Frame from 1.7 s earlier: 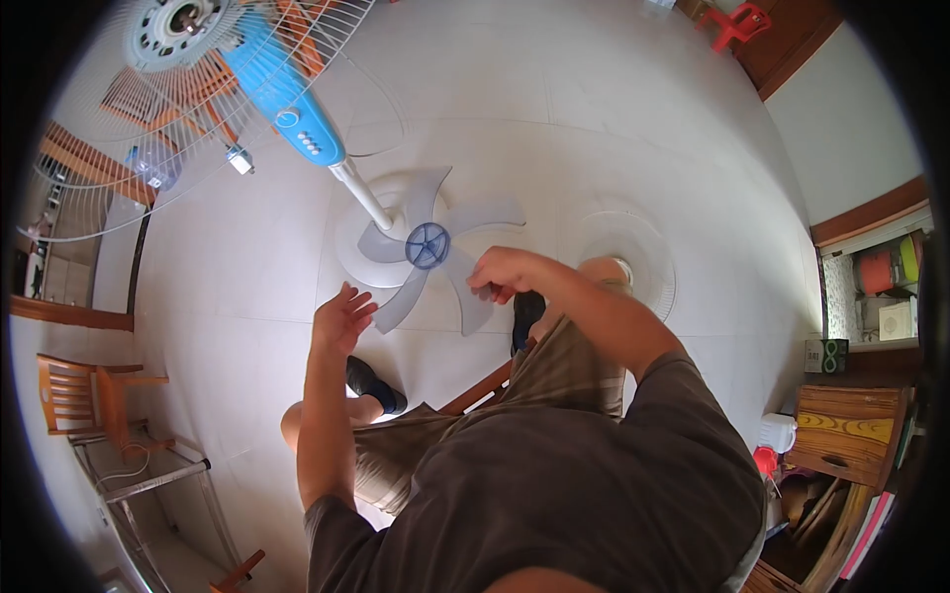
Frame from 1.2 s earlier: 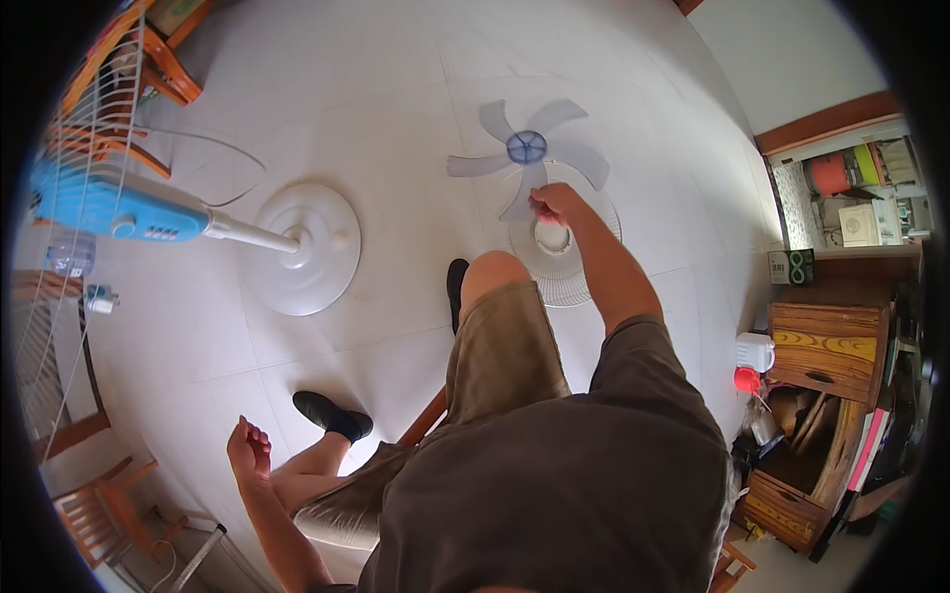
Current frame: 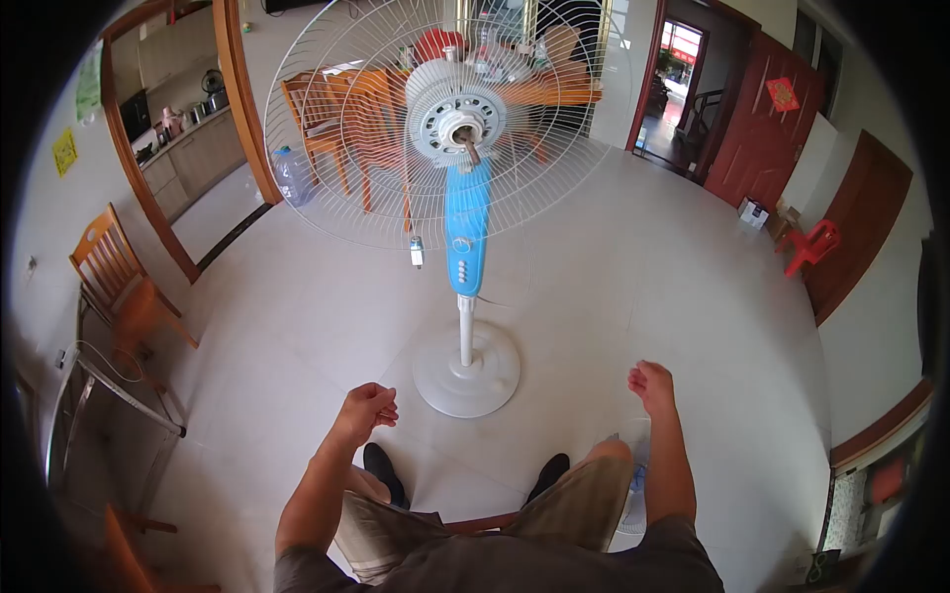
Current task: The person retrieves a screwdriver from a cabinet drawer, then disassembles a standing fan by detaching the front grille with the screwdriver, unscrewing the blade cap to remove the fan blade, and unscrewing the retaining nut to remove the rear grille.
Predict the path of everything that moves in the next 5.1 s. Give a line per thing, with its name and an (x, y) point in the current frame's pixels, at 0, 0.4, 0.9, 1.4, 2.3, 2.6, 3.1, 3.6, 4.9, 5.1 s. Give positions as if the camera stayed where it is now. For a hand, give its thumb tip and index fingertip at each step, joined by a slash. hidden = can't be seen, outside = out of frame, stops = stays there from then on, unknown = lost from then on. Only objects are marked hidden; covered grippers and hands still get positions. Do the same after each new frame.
left hand: (391, 390)/(390, 401) (340, 285)/(323, 266) (317, 194)/(316, 183) (310, 194)/(317, 182) (311, 196)/(314, 197) (311, 198)/(315, 192) stops
right hand: (642, 364)/(640, 367) (488, 161)/(494, 177) (433, 137)/(468, 151) (440, 152)/(474, 151) (440, 146)/(470, 152) (454, 138)/(483, 121) (466, 148)/(479, 162) (562, 82)/(578, 84) (452, 130)/(481, 141) (444, 141)/(480, 134)

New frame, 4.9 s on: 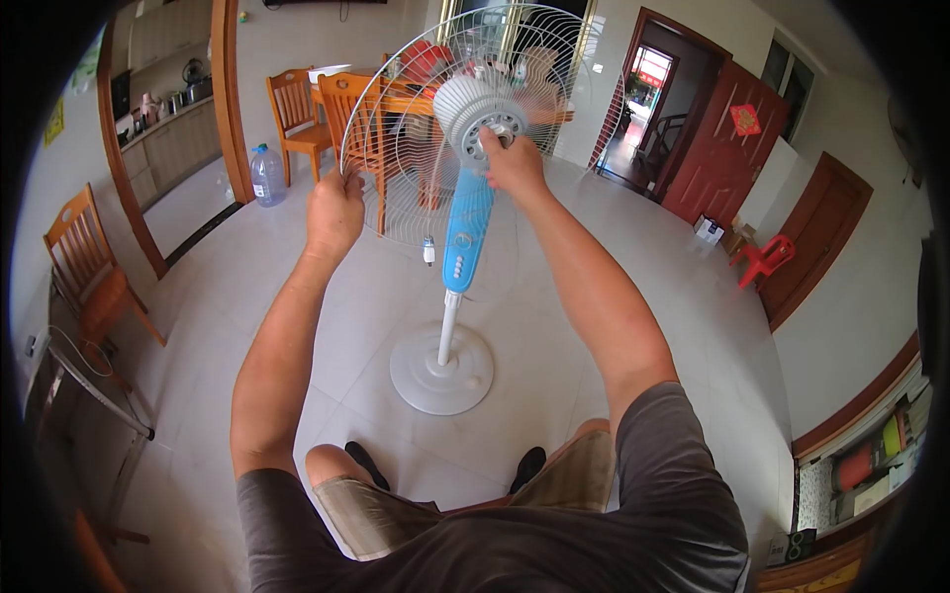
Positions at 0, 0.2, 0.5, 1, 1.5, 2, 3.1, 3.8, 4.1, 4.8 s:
white wire rear fan grille: (481, 126) (483, 126) (481, 129) (482, 126) (484, 127) (483, 143) (502, 144) (499, 136) stops
white plastic retaining nut: (497, 136) (495, 137) (493, 142) (496, 142) (497, 143) (530, 169) (552, 186) (546, 176) stops
left hand: (354, 180)/(355, 173) (353, 179)/(356, 172) (346, 178)/(347, 168) (351, 182)/(354, 175) (350, 175)/(352, 176) (330, 164)/(342, 164) (342, 175)/(349, 170) (345, 169)/(354, 167) stops
right hand: (480, 138)/(498, 150) (477, 146)/(504, 144) (481, 164)/(508, 131) (487, 149)/(517, 127) (493, 145)/(505, 145) (525, 154)/(521, 157) (537, 169)/(532, 172) (527, 161)/(523, 165) stops

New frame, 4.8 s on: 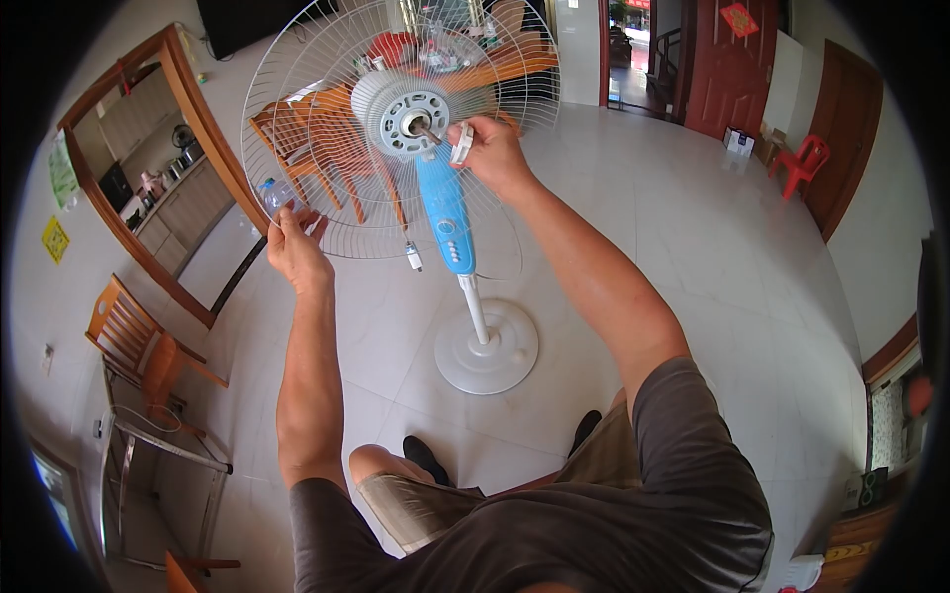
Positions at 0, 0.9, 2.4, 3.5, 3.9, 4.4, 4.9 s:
white wire rear fan grille: (410, 120) (408, 121) (407, 120) (408, 124) (413, 150) (447, 268) (433, 349)
white plastic retaining nut: (462, 144) (454, 148) (458, 149) (461, 156) (479, 184) (529, 306) (568, 340)
left hand: (284, 210)/(294, 202) (284, 206)/(293, 198) (285, 201)/(296, 193) (274, 208)/(289, 201) (270, 238)/(288, 230) (311, 345)/(328, 338) (336, 410)/(349, 405)
right hand: (447, 135)/(447, 137) (440, 141)/(438, 135) (444, 138)/(445, 132) (446, 147)/(444, 139) (462, 169)/(457, 170) (516, 290)/(509, 295) (557, 325)/(552, 328)

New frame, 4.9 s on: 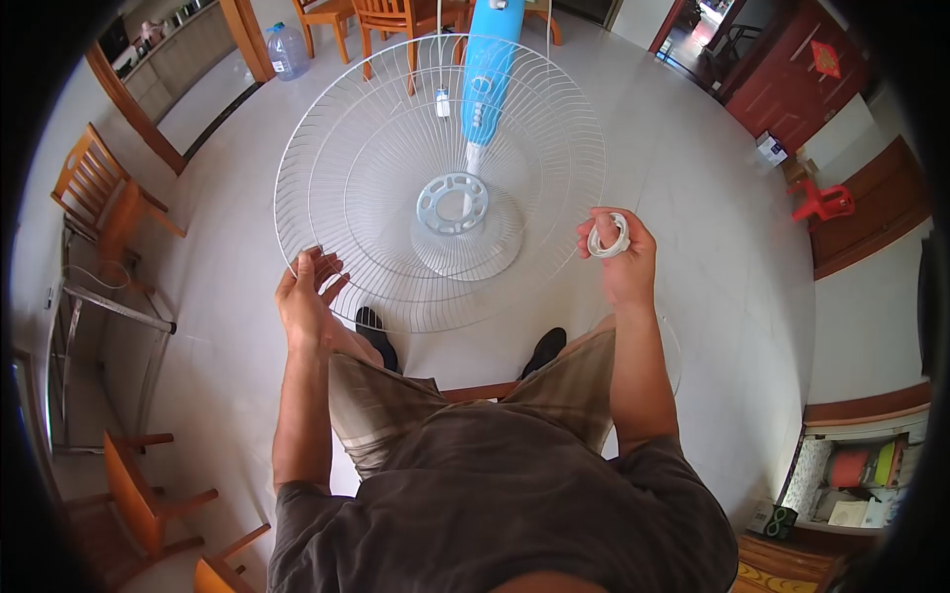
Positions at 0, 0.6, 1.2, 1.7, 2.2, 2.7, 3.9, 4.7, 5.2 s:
white wire rear fan grille: (448, 197) (442, 197) (446, 192) (449, 190) (444, 189) (439, 186) (415, 179) (426, 173) (448, 168)
white plastic retaining nut: (609, 234) (618, 241) (614, 244) (606, 246) (605, 243) (613, 243) (655, 241) (659, 250) (664, 257)
left hand: (304, 254)/(320, 251) (303, 265)/(323, 262) (299, 264)/(319, 261) (294, 261)/(314, 256) (289, 265)/(310, 259) (283, 266)/(305, 258) (276, 274)/(294, 266) (270, 273)/(292, 262) (275, 270)/(298, 259)
right hand: (604, 213)/(593, 216) (616, 223)/(609, 227) (612, 224)/(604, 226) (604, 228)/(599, 226) (603, 226)/(597, 223) (614, 224)/(605, 219) (655, 229)/(632, 212) (660, 235)/(640, 217) (670, 241)/(649, 223)

